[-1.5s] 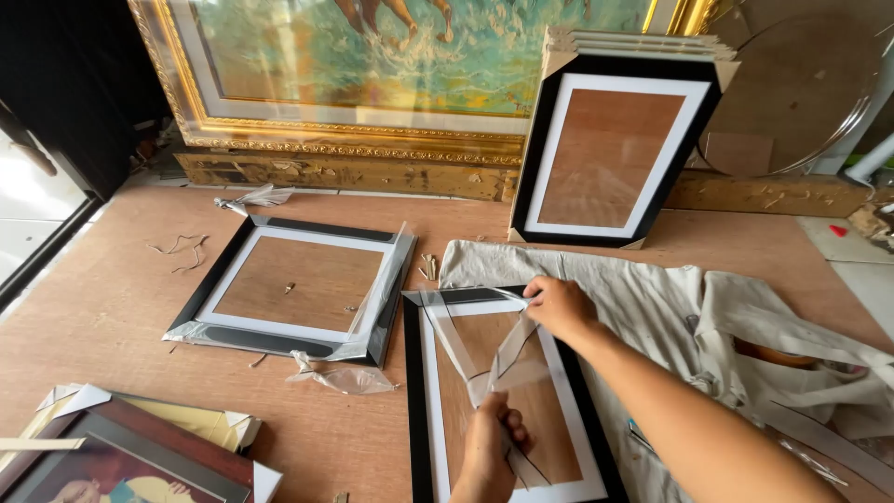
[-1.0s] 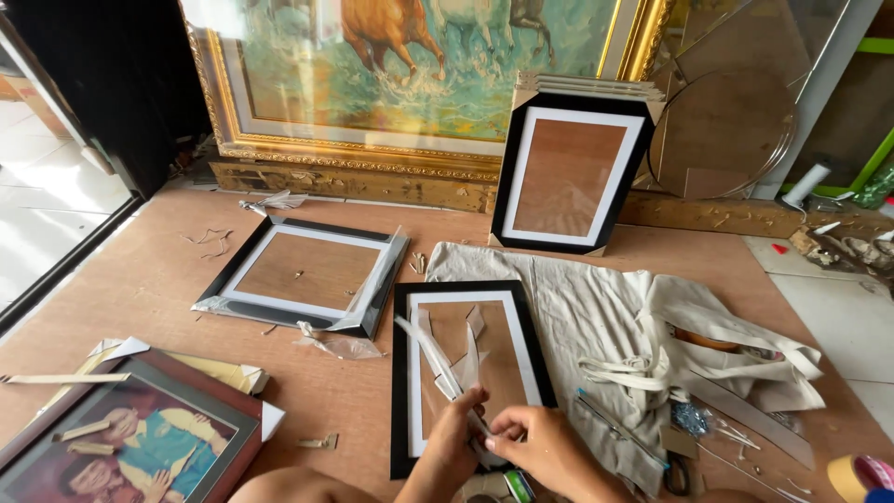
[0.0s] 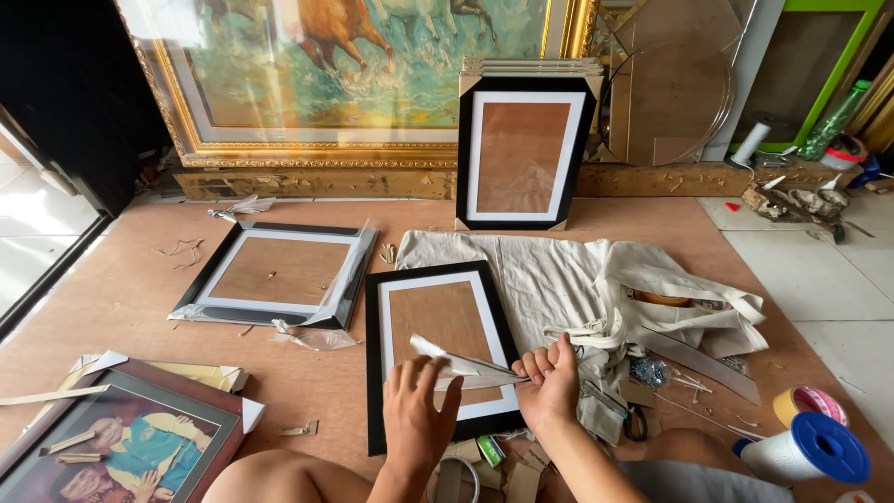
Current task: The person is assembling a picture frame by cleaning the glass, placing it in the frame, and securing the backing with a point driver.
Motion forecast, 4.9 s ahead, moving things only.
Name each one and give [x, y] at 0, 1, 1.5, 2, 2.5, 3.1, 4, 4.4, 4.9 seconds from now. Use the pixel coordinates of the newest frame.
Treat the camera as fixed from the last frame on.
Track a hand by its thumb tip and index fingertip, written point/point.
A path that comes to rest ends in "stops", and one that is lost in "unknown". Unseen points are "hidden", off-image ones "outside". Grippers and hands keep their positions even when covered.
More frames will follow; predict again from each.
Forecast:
clear plastic wrap strip: [472, 369] [489, 443] [502, 407] [489, 413] [477, 399] [481, 387] [527, 361] [86, 173] [86, 173]
left hand: [458, 378]/[447, 361] [455, 415]/[464, 408] [479, 399]/[488, 388] [487, 410]/[492, 404] [466, 390]/[464, 388] [454, 389]/[453, 368] [461, 388]/[458, 389] [390, 378]/[427, 377] [418, 370]/[427, 383]
right hand: [563, 334]/[560, 371] [440, 426]/[430, 416] [478, 351]/[486, 383] [471, 364]/[484, 383] [477, 395]/[470, 382] [475, 387]/[466, 362] [470, 376]/[470, 375] [501, 390]/[469, 333] [518, 348]/[520, 340]

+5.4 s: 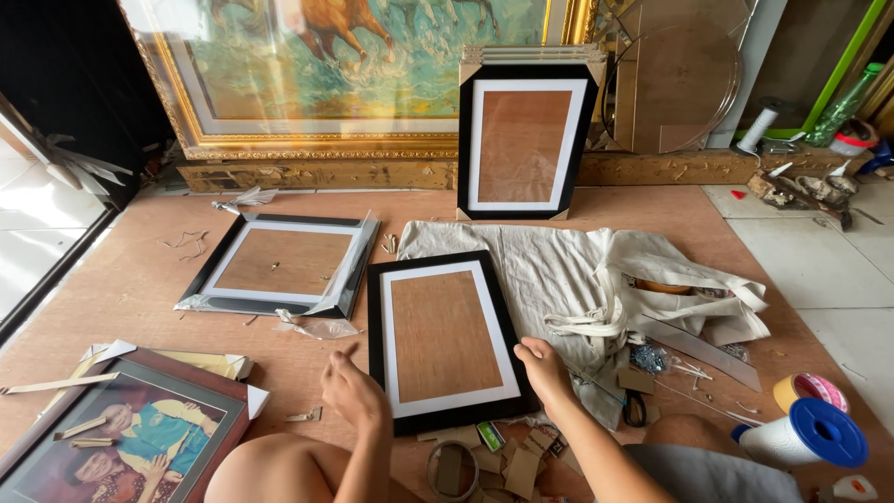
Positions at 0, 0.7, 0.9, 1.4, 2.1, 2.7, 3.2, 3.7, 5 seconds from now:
black picture frame with white mat: [447, 338] [454, 299] [450, 305] [432, 320] [410, 309] [408, 312] [406, 309] [391, 304] [391, 297]
small white wiping rag: [590, 334] [590, 334] [590, 334] [580, 336] [489, 318] [378, 264] [377, 307] [452, 274] [435, 266]
left hand: [330, 357]/[358, 343] [329, 337]/[401, 312] [367, 346]/[428, 319] [364, 299]/[385, 315] [346, 286]/[363, 284] [299, 281]/[342, 274] [298, 273]/[341, 271] [286, 265]/[328, 260] [311, 260]/[328, 258]
right hand: [518, 346]/[521, 340] [523, 334]/[512, 329] [495, 359]/[497, 365] [567, 344]/[578, 357] [531, 300]/[546, 288] [378, 282]/[383, 263] [400, 344]/[388, 306] [436, 275]/[452, 264] [424, 274]/[441, 259]

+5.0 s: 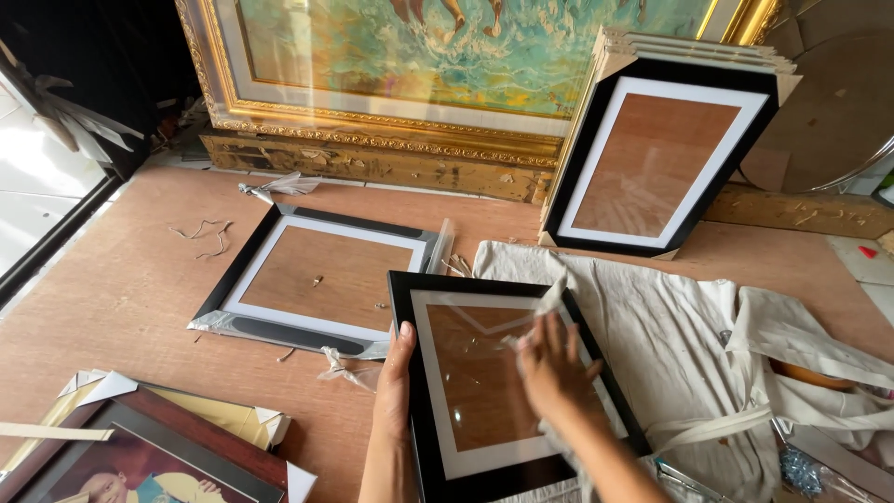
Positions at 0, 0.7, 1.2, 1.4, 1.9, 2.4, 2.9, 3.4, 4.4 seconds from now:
black picture frame with white mat: [506, 384] [543, 382] [551, 383] [577, 385] [784, 498] outside outside outside [534, 470]
small white wiping rag: [555, 335] [575, 325] [687, 384] [765, 398] hidden hidden hidden hidden outside
left hand: [405, 325]/[411, 309] [455, 357]/[449, 301] [464, 369]/[453, 309] [444, 386]/[462, 391] [488, 492]/[484, 431] [693, 412]/[642, 392] [594, 454]/[598, 458] outside/[623, 453] [305, 366]/[341, 324]
right hand: [528, 336]/[543, 313] [532, 239]/[518, 271] [704, 284]/[669, 313] [787, 259]/[723, 294] outside/[840, 302] [826, 326]/[790, 327] outside outside [722, 375]/[716, 368]

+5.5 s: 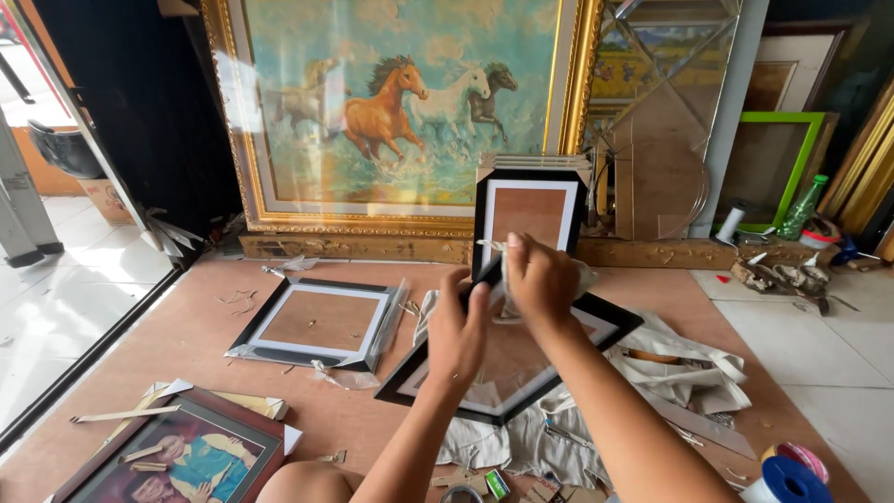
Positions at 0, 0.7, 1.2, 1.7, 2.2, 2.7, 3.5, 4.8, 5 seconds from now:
black picture frame with white mat: [506, 352] [455, 351] [439, 355] [437, 355] [432, 357] [433, 359] [447, 353] [439, 356] [438, 356]
small white wiping rag: [506, 279] [598, 366] [606, 392] stops
cardboard corner protector: hidden hidden hidden hidden outside [525, 451] [533, 323] [524, 316] [524, 316]
left hand: [482, 285]/[468, 269] [378, 298]/[381, 316] [404, 285]/[382, 257] [497, 279]/[465, 306] [495, 281]/[466, 311] [499, 287]/[466, 321] [525, 330]/[517, 312] [517, 322]/[511, 308] [516, 321]/[506, 308]
right hand: [513, 238]/[511, 252] [615, 334]/[616, 327] [503, 365]/[498, 349] [514, 480]/[510, 478] outside [527, 446]/[527, 428] [530, 335]/[544, 324] [517, 327]/[530, 324] [529, 336]/[547, 340]

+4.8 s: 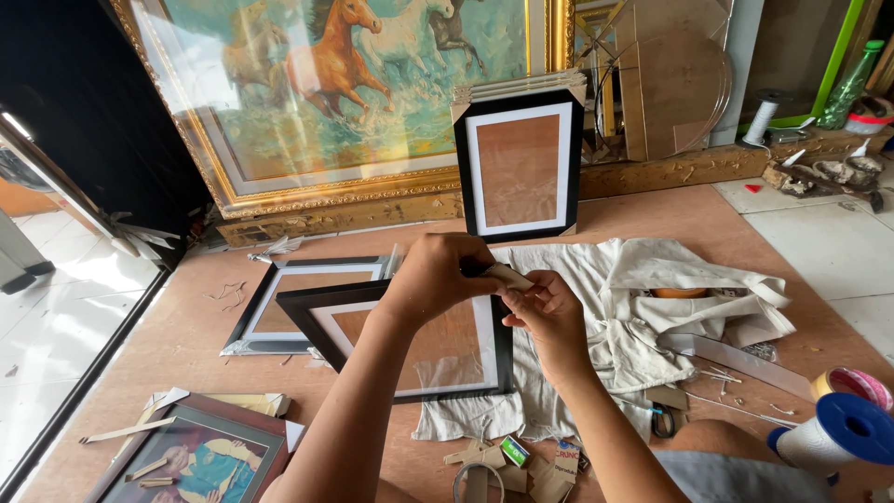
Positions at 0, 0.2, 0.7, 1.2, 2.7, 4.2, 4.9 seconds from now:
black picture frame with white mat: [412, 340] [412, 339] [411, 338] [407, 340] [410, 336] [392, 463] [393, 476]
cardboard corner protector: [508, 277] [508, 276] [509, 270] [500, 270] [505, 272] [531, 462] [526, 492]
blue and silver stapler: [578, 397] [578, 397] [578, 397] [578, 397] [578, 397] [552, 445] [549, 490]
left hand: [499, 285]/[490, 270] [499, 284]/[485, 270] [503, 281]/[483, 275] [506, 282]/[481, 279] [510, 266]/[495, 272] outside/[521, 486] outside
right hand: [501, 291]/[519, 283] [517, 298]/[541, 299] [468, 340]/[510, 285] [509, 306]/[523, 272] [545, 278]/[539, 279] [562, 462]/[546, 442] outside/[532, 479]

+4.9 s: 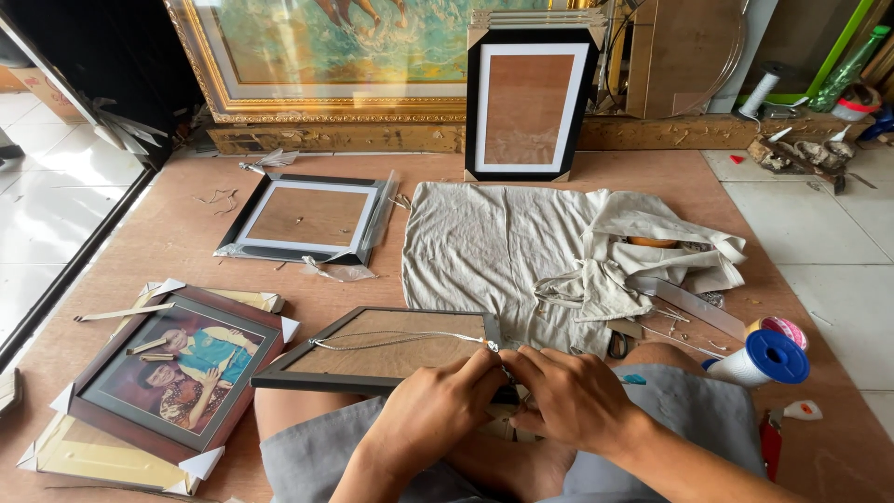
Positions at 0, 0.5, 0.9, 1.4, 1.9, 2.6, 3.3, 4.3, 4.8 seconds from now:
black picture frame with white mat: [388, 348] [387, 349] [378, 336] [400, 270] [411, 259] stops
cardboard corner protector: [500, 369] [501, 367] [501, 352] [495, 255] [505, 239] [508, 234] [504, 232] stops
blue and silver stapler: [517, 374] [514, 376] [531, 346] [527, 253] [539, 237] [528, 242] [526, 244] [549, 261] [540, 246]
left hand: [485, 390]/[494, 379] [483, 384]/[491, 380] [482, 377]/[496, 348] [492, 264]/[477, 247] [508, 241]/[493, 226] [508, 239]/[491, 228] stops
right hand: [519, 411]/[505, 363] [505, 397]/[508, 370] [507, 371]/[505, 336] [501, 270]/[494, 251] [505, 254]/[507, 247] [505, 245]/[516, 247] [495, 251]/[511, 242] [521, 230]/[514, 235] [510, 216]/[519, 230]

